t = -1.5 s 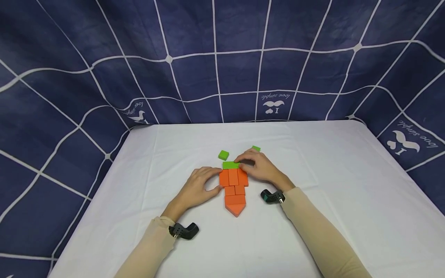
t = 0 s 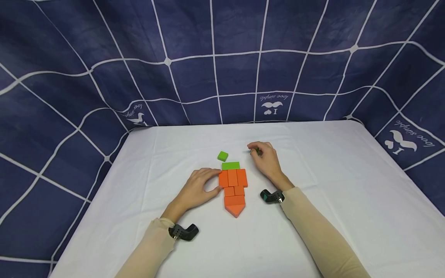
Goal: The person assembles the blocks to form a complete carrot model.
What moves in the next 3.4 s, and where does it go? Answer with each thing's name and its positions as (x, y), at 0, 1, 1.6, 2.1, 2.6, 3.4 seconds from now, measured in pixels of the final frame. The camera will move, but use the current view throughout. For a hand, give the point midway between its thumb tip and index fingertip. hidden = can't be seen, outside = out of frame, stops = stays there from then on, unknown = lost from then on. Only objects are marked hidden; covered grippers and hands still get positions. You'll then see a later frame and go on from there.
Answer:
small green square block: (258, 151) (251, 153) (250, 154) (246, 157) (242, 160) hidden
right hand: (249, 148) (249, 151) (245, 154) (242, 159) (240, 162) (228, 151)

